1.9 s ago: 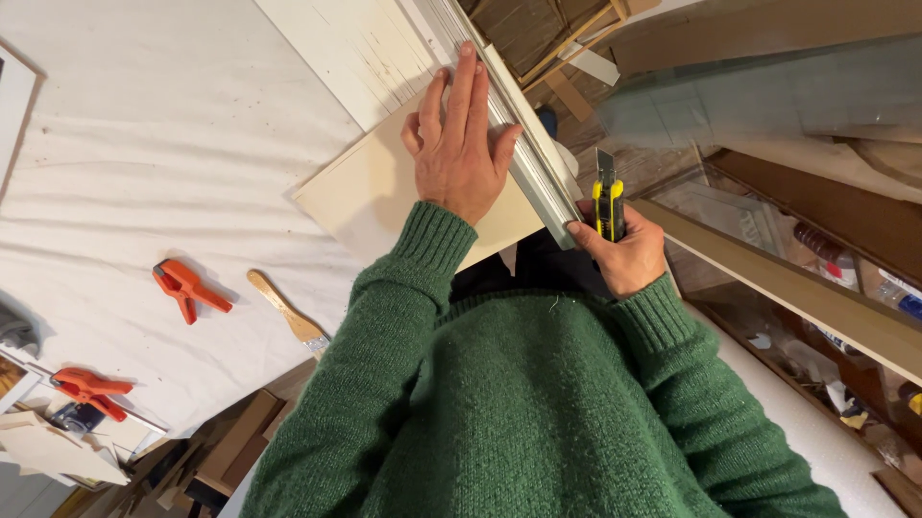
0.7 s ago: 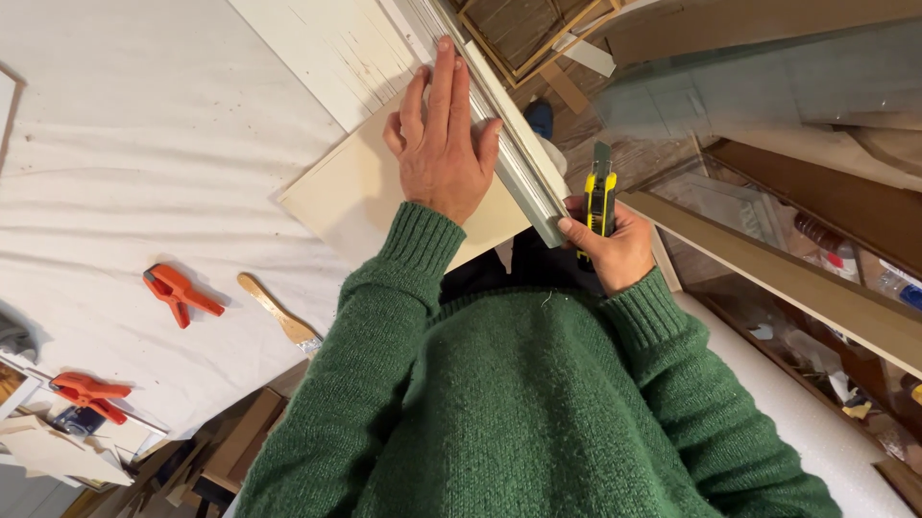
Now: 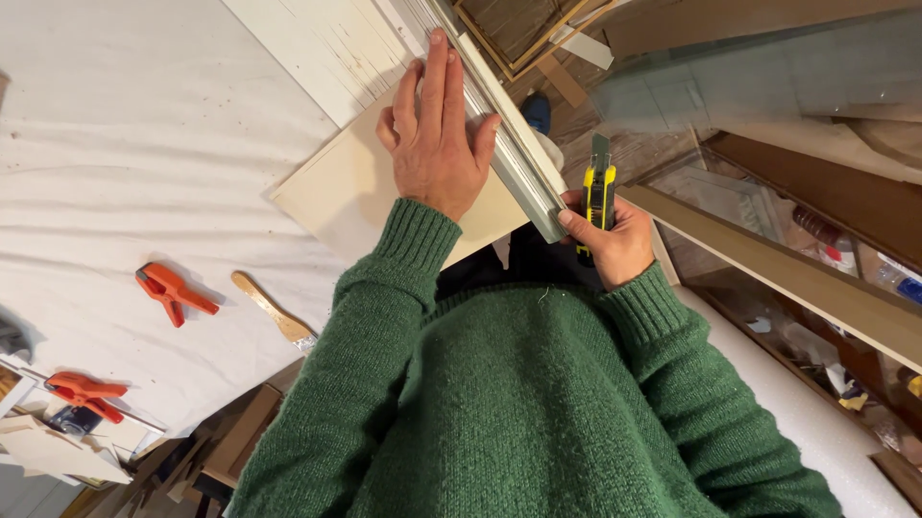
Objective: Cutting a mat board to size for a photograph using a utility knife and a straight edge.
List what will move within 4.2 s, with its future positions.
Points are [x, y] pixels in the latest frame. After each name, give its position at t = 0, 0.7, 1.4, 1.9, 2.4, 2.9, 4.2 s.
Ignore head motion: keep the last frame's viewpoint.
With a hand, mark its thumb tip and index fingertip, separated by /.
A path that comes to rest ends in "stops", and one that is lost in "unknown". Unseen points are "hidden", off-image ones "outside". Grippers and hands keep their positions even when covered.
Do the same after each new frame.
yellow and black utility knife: [596, 199] [598, 190] [572, 69] [494, 61] [468, 46] [477, 42] [570, 182]
metal straight edge: [490, 115] [491, 110] [483, 94] [474, 76] [453, 45] [473, 66] [473, 83]
left hand: [493, 118]/[448, 55] [496, 115]/[452, 60] [513, 134]/[453, 61] [509, 127]/[458, 51] [495, 99]/[449, 29] [501, 110]/[452, 30] [499, 116]/[439, 35]
right hand: [563, 217]/[566, 202] [568, 213]/[569, 199] [573, 96]/[579, 28] [509, 95]/[481, 26] [486, 85]/[461, 15] [496, 76]/[464, 10] [591, 215]/[569, 165]

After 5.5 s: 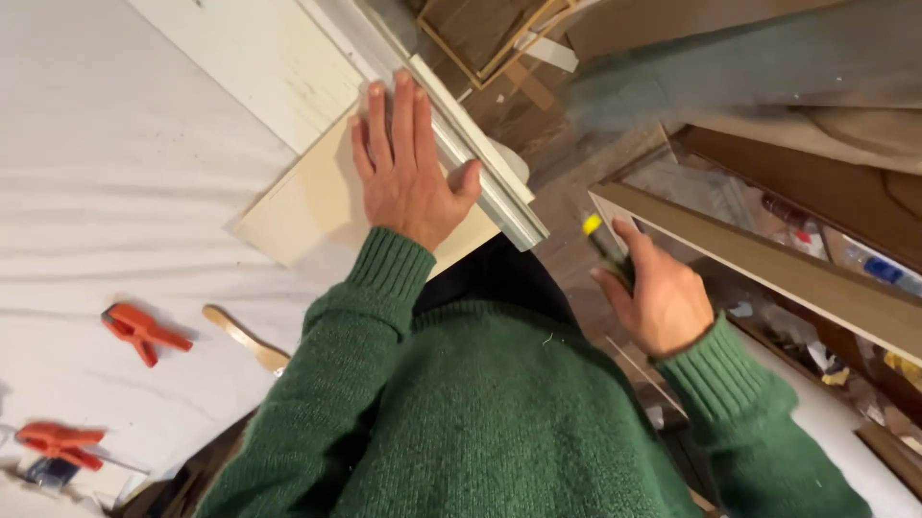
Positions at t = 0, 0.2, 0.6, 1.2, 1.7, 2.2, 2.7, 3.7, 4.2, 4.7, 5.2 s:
yellow and black utility knife: [608, 248] [594, 173] [445, 114] [515, 93] [521, 79] [510, 80] [513, 73] [494, 58] [531, 126] [523, 78] [509, 84]
metal straight edge: [439, 124] [438, 124] [432, 113] [435, 105] [439, 107] [438, 112] [423, 106] [410, 87] [413, 90] [431, 97] [435, 94]
left hand: [476, 166]/[415, 96] [478, 166]/[414, 99] [473, 163]/[416, 97] [474, 161]/[419, 93] [474, 155]/[416, 88] [470, 155]/[413, 91] [467, 154]/[406, 91] [470, 147]/[406, 89] [464, 146]/[404, 88] [472, 149]/[412, 81] [475, 147]/[416, 76]
right hand: [603, 277]/[619, 227] [574, 205]/[593, 195] [460, 142]/[439, 74] [488, 127]/[508, 112] [487, 125]/[511, 102] [481, 128]/[499, 106] [482, 106]/[491, 101] [469, 101]/[479, 90] [509, 175]/[516, 157] [498, 119]/[508, 106] [494, 113]/[517, 93]

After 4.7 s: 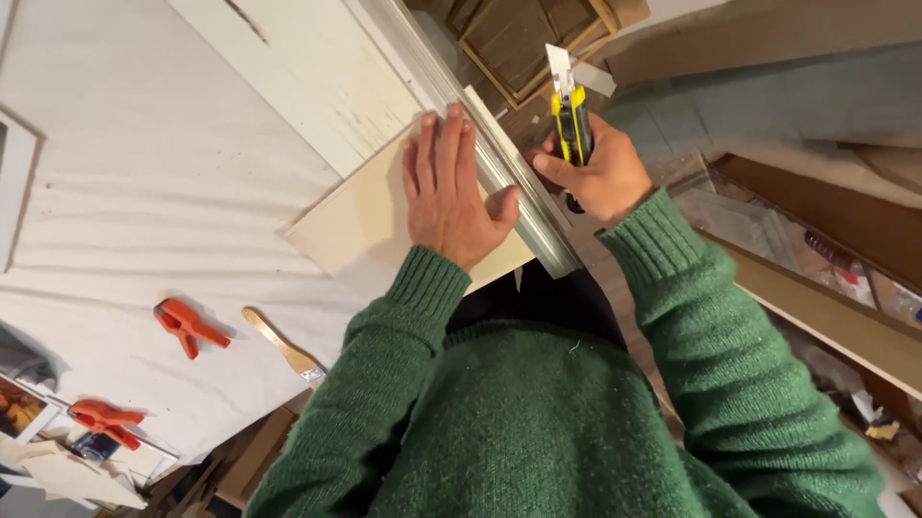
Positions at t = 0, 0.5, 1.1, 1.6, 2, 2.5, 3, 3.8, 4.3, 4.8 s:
yellow and black utility knife: [571, 125] [555, 136] [633, 216] [623, 247] [623, 249] [636, 242] [621, 243] [572, 237] [585, 255] [613, 257]
right hand: [541, 163]/[553, 150] [538, 164]/[563, 145] [594, 241]/[631, 227] [583, 273]/[609, 257] [583, 274]/[608, 255] [598, 269]/[617, 255] [587, 268]/[608, 255] [579, 265]/[577, 212] [595, 285]/[591, 230] [620, 287]/[617, 230]

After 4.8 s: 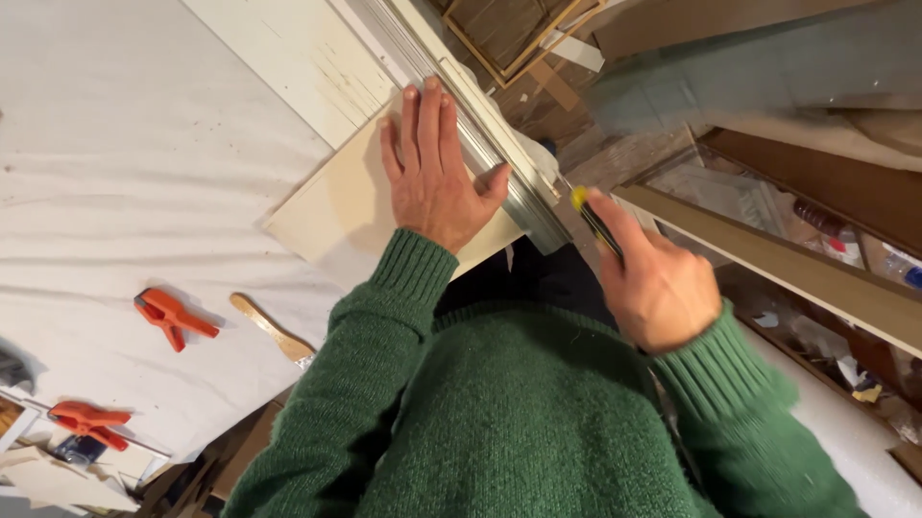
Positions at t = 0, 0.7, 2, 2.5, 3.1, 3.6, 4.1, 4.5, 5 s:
yellow and black utility knife: [595, 222] [512, 103] [485, 82] [471, 84] [499, 132] [564, 207] [627, 256] [536, 138] [452, 89]
metal straight edge: [464, 125] [454, 85] [431, 63] [430, 68] [465, 114] [482, 129] [471, 107] [463, 107] [454, 114]
left hand: [506, 163]/[439, 95] [515, 153]/[450, 81] [506, 150]/[454, 85] [508, 145]/[448, 80] [521, 179]/[429, 77] [522, 177]/[431, 80] [519, 177]/[434, 76] [514, 177]/[423, 74] [516, 175]/[423, 75]
right hand: [603, 252]/[597, 193] [529, 137]/[513, 77] [506, 121]/[485, 58] [493, 112]/[463, 57] [520, 161]/[493, 109] [590, 235]/[566, 190] [644, 273]/[619, 249] [546, 167]/[532, 111] [466, 114]/[440, 58]

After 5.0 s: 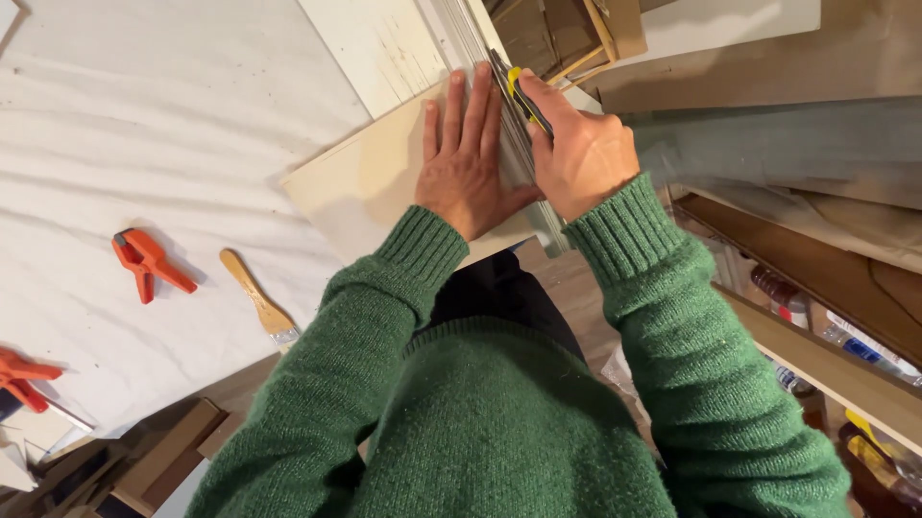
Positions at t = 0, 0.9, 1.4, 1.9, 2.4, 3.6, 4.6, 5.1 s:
yellow and black utility knife: [526, 101] [642, 279] [609, 178] [648, 163] [534, 101] [619, 203] [535, 247] [445, 75]
metal straight edge: [507, 127] [509, 138] [513, 135] [508, 123] [506, 117] [515, 115] [372, 14] [263, 24]
left hand: [548, 198]/[489, 83] [550, 202]/[489, 89] [549, 200]/[486, 86] [549, 199]/[487, 87] [549, 194]/[495, 85] [557, 200]/[497, 90] [339, 96]/[332, 40] [229, 74]/[216, 37]
right hand: [530, 126]/[526, 70] [643, 301]/[652, 252] [579, 207]/[605, 190] [614, 184]/[637, 170] [540, 130]/[538, 75] [583, 219]/[602, 209] [532, 261]/[544, 242] [487, 90]/[465, 50]

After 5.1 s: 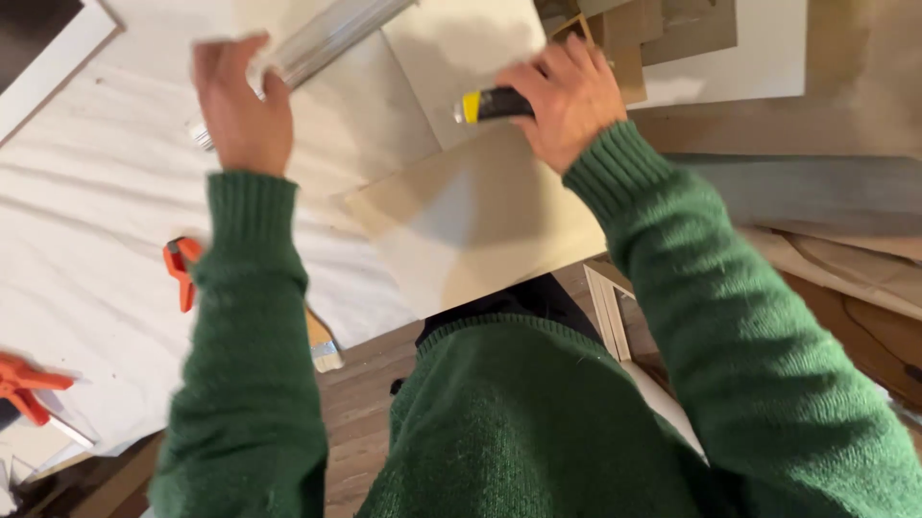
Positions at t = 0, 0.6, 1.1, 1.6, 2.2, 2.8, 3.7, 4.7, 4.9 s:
yellow and black utility knife: [500, 104] [456, 59] stops
metal straight edge: [320, 43] [301, 56] stops
cream mat board: [473, 219] [456, 219] [460, 225] [265, 120] [286, 52] stops
white-bordered photograph of a figure in red and black: hidden hidden hidden [483, 209] [496, 203] [472, 246] [423, 323] [430, 339] [431, 338]
left hand: [279, 83]/[276, 49] [364, 216]/[353, 202] [384, 237]/[378, 211] [232, 166]/[207, 142] [336, 238]/[333, 233] [360, 258]/[385, 247] [365, 197]/[467, 249] [381, 216]/[476, 268] [384, 214]/[479, 266]
right hand: [522, 121]/[511, 85] [507, 227]/[507, 213] [506, 223]/[505, 209] [632, 184]/[614, 196] [602, 186]/[602, 172] [602, 207]/[589, 196] [593, 265]/[577, 259] [605, 207]/[580, 217] [597, 213]/[578, 220]

